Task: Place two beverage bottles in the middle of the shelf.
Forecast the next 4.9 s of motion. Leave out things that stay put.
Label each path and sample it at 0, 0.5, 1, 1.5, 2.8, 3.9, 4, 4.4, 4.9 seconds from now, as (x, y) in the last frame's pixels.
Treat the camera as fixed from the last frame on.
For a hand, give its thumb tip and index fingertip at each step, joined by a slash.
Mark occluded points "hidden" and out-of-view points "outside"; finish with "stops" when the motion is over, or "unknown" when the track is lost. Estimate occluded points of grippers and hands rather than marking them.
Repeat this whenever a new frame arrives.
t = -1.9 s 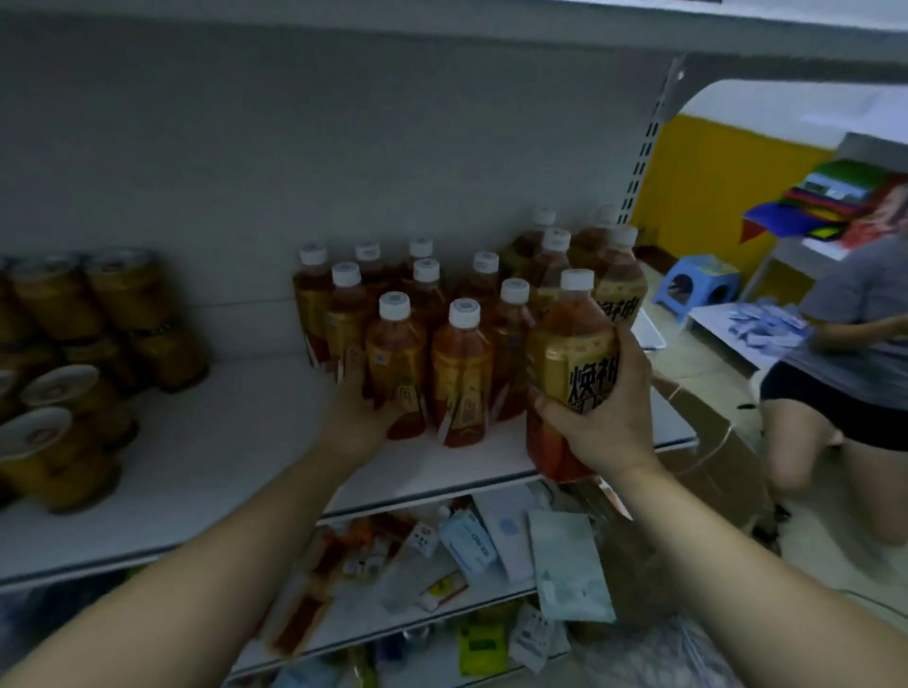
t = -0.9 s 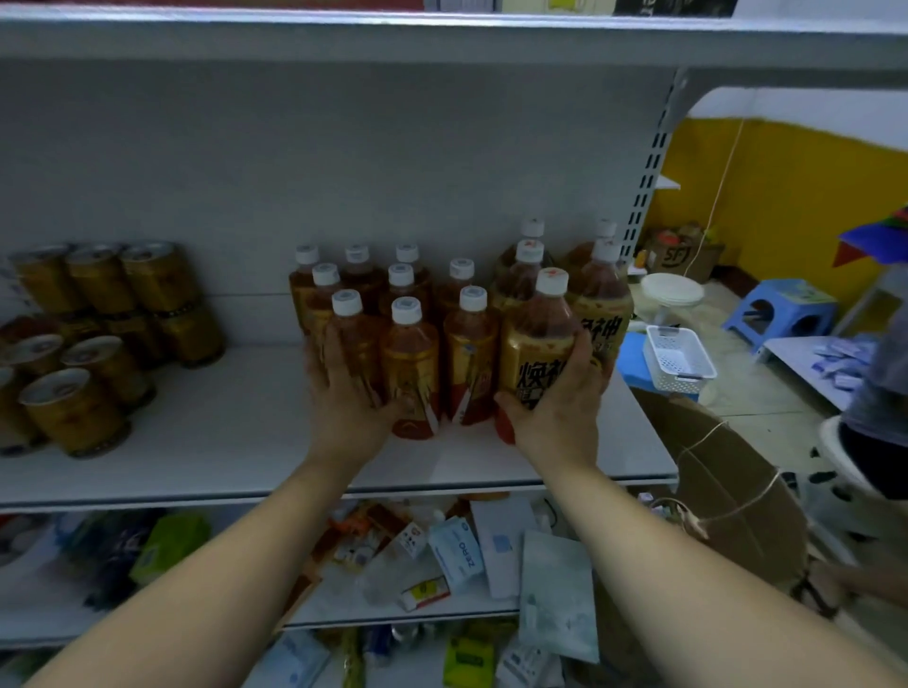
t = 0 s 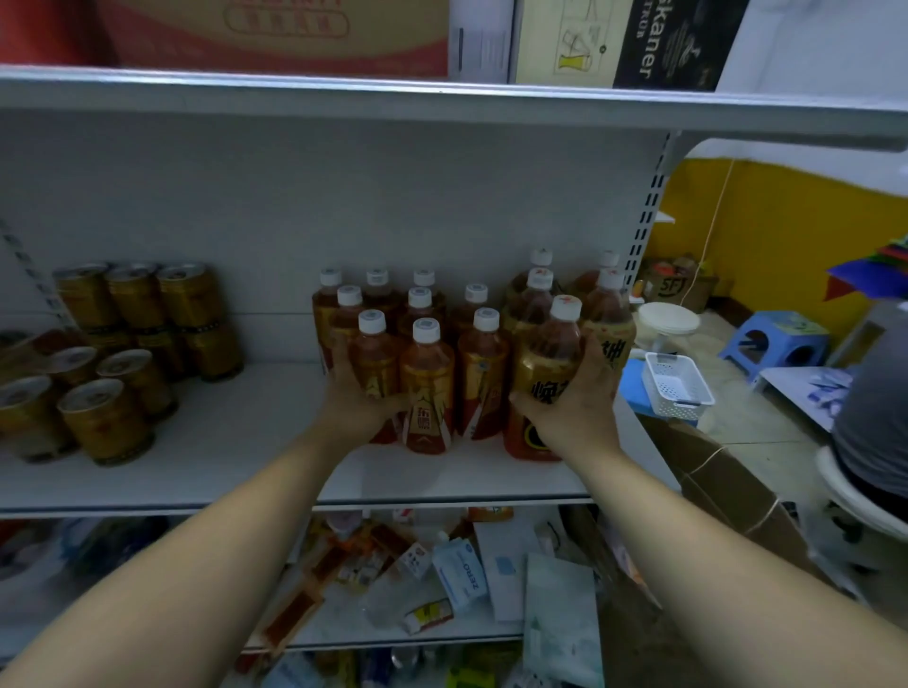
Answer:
small amber tea bottle: (375, 372) (375, 373) (376, 374) (376, 374) (375, 371) (423, 379) (422, 390) (422, 390) hidden
small amber tea bottle: (427, 387) (427, 387) (452, 412) (491, 410) (478, 380) (478, 380) (478, 380) hidden hidden
left hand: (426, 392)/(371, 326) (444, 369)/(410, 306) (472, 408)/(453, 363) (498, 435)/(476, 346) (394, 384)/(354, 349) (439, 400)/(399, 347) (411, 391)/(394, 353) (177, 403)/(173, 334) outside
right hand: (513, 389)/(590, 329) (519, 393)/(591, 331) (520, 394)/(590, 330) (528, 400)/(590, 333) (508, 376)/(577, 315) (508, 357)/(570, 304) (502, 321)/(561, 272) (218, 308)/(269, 269) outside

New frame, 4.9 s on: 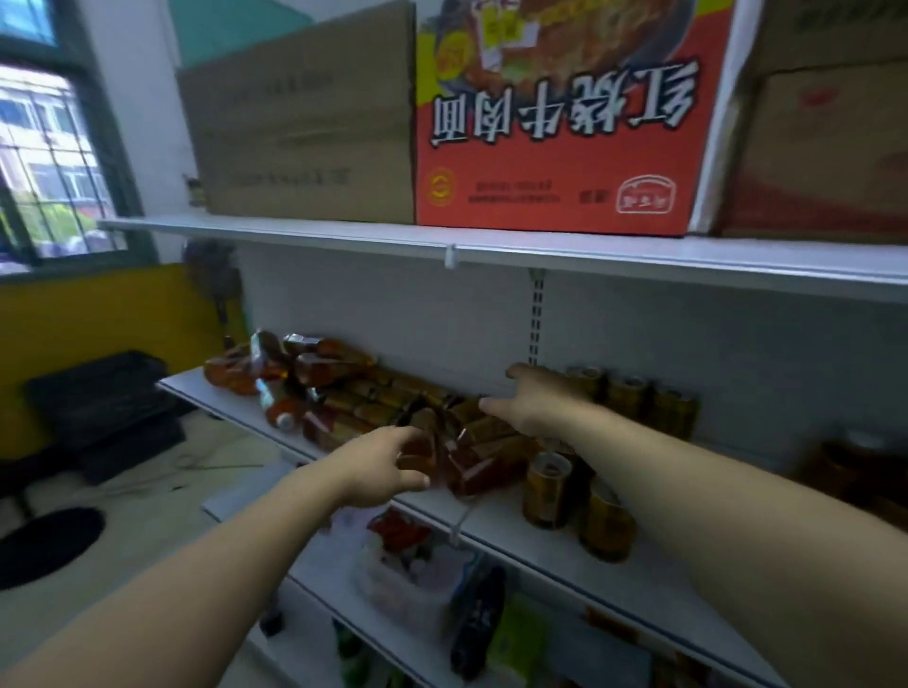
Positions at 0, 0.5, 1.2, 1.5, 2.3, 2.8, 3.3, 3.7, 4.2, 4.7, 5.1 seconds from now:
small amber tea bottle: (267, 355) (267, 355) (249, 338) (248, 337) (254, 336) (231, 327) (269, 344) (387, 430) (614, 526) (833, 553) outside
small amber tea bottle: hidden hidden (320, 376) (326, 378) (343, 366) (313, 357) (354, 389) (512, 552) outside outside outside
left hand: (434, 475)/(423, 422) (335, 407)/(332, 382) (259, 351)/(245, 342) (276, 337)/(257, 338) (266, 355)/(255, 332) (243, 327)/(264, 335) (295, 359)/(318, 347) (426, 458)/(455, 453) (662, 569)/(660, 507) (854, 625)/(845, 554) outside/(893, 549)
right hand: (472, 398)/(503, 371) (362, 356)/(384, 344) (303, 337)/(347, 338) (303, 344)/(353, 344) (322, 348)/(348, 352) (289, 336)/(310, 341) (317, 372)/(354, 363) (450, 517)/(526, 490) outside outside outside

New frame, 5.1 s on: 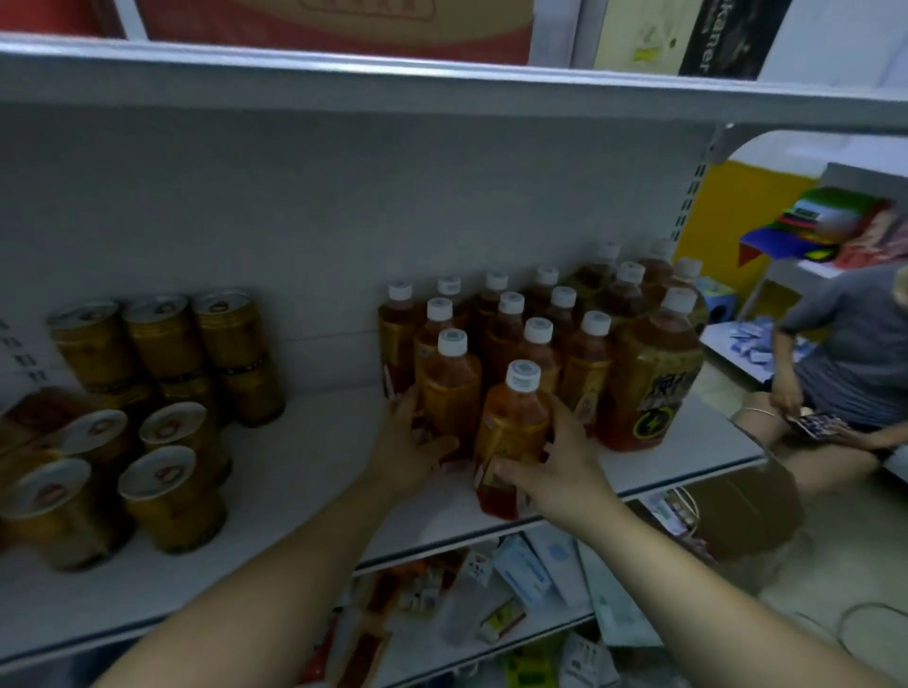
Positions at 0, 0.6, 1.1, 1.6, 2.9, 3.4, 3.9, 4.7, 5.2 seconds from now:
small amber tea bottle: (450, 397) (466, 379) stops
small amber tea bottle: (512, 440) (507, 435) (486, 433) (488, 437) (488, 437) (500, 437) (604, 415) (611, 422) (611, 422)
left hand: (457, 439)/(436, 379) (456, 447)/(448, 415) (500, 488)/(458, 421) (419, 383)/(407, 375) (459, 394)/(460, 391) (441, 429)/(431, 414) (449, 495)/(411, 453) (439, 473)/(406, 444) (425, 351)/(381, 326)
right hand: (486, 459)/(521, 390) (500, 455)/(525, 386) (483, 431)/(498, 356) (511, 320)/(521, 291) (522, 310)/(518, 289) (500, 437)/(516, 375) (605, 407)/(621, 357) (570, 340)/(581, 290) (561, 350)/(567, 291)

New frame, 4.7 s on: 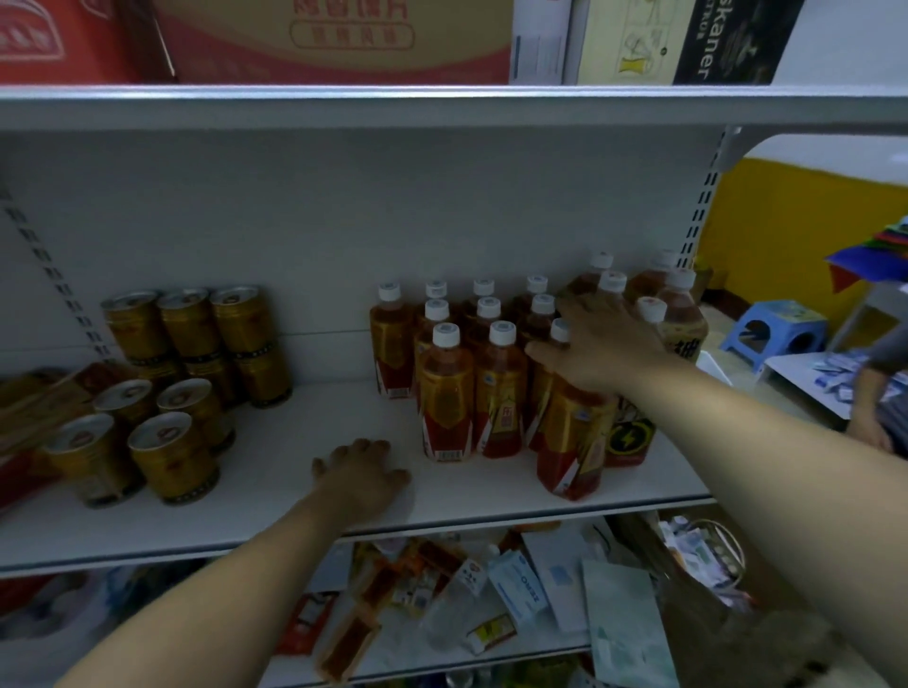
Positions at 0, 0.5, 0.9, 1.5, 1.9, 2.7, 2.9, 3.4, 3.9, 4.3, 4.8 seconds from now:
small amber tea bottle: hidden hidden hidden hidden outside outside outside outside outside outside (317, 459)
small amber tea bottle: hidden hidden hidden outside outside outside outside outside outside (244, 588) (468, 467)
left hand: (406, 465)/(384, 436) (409, 350)/(374, 325) (416, 352)/(378, 328) (151, 423)/(162, 372) outside outside outside outside outside (100, 545)/(126, 458) (361, 492)/(352, 422)
right hand: (524, 344)/(551, 297) (522, 354)/(541, 298) (522, 356)/(532, 299) (206, 343)/(258, 295) outside outside outside outside outside (122, 586)/(244, 463) (418, 467)/(485, 394)

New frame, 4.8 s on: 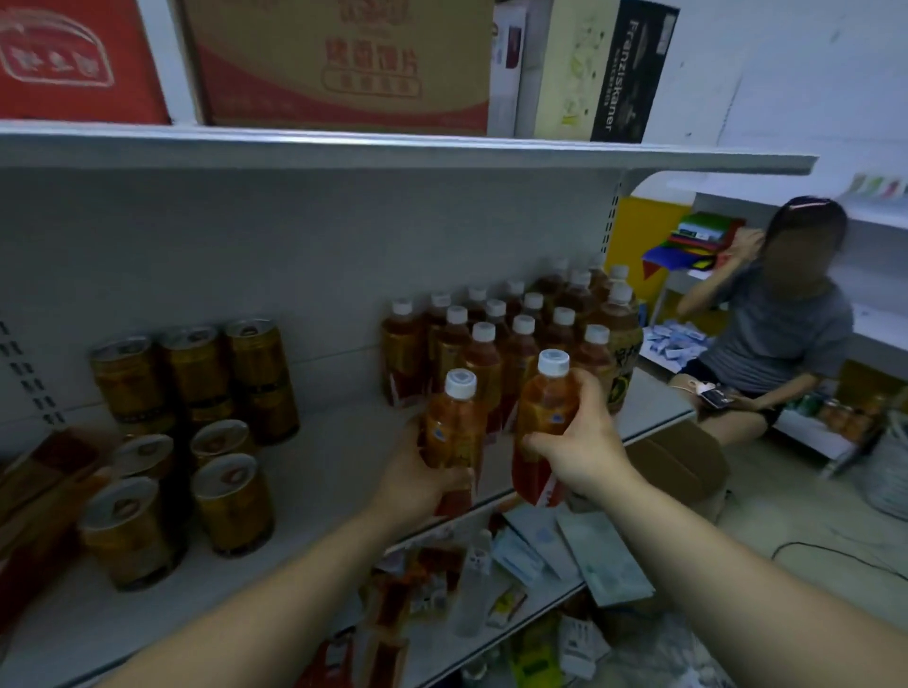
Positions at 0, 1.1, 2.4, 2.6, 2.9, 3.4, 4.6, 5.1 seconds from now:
small amber tea bottle: (454, 443) (512, 409) stops
small amber tea bottle: (545, 428) (547, 400) stops
left hand: (472, 470)/(442, 415) (525, 433)/(478, 395) (526, 442)/(473, 400) (528, 442)/(476, 398) (535, 442)/(471, 393) (362, 460)/(324, 420) outside outside
right hand: (523, 433)/(558, 365) (553, 388)/(547, 327) (547, 352)/(555, 339) (560, 362)/(552, 317) (559, 363)/(551, 334) (427, 361)/(428, 329) outside outside

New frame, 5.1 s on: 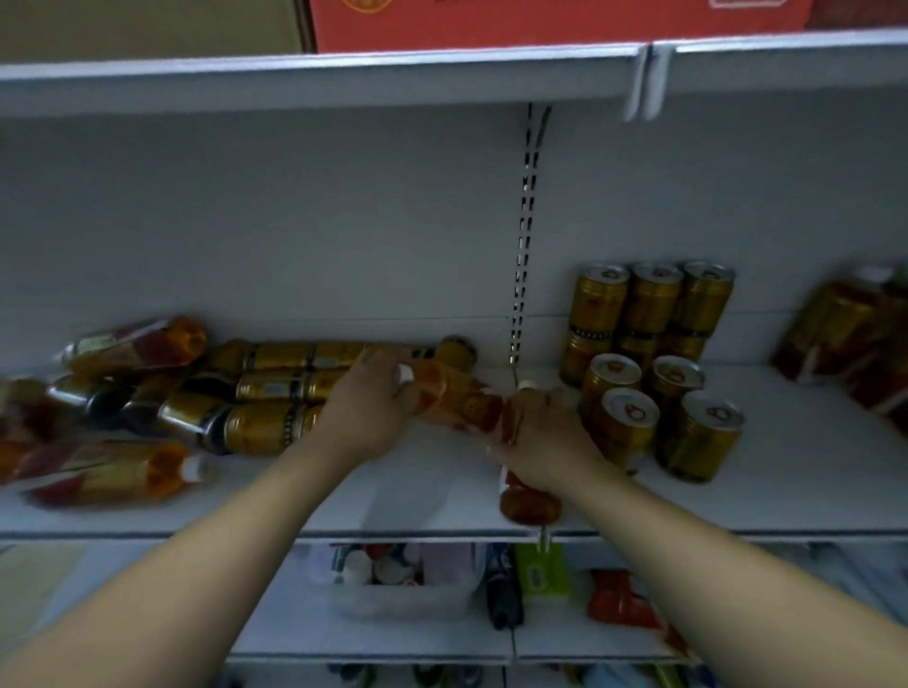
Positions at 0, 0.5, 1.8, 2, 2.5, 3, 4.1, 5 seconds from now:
small amber tea bottle: (454, 399) (446, 400) (862, 410) (872, 373) (872, 349) (874, 328) stops
small amber tea bottle: (529, 457) (559, 438) outside outside outside outside outside outside
left hand: (412, 379)/(414, 369) (474, 427)/(453, 345) (889, 447)/(828, 358) (897, 405)/(866, 322) (884, 364)/(831, 311) outside/(901, 403) (890, 349)/(838, 350) outside
right hand: (478, 443)/(519, 401) (528, 452)/(568, 400) outside outside outside outside stops

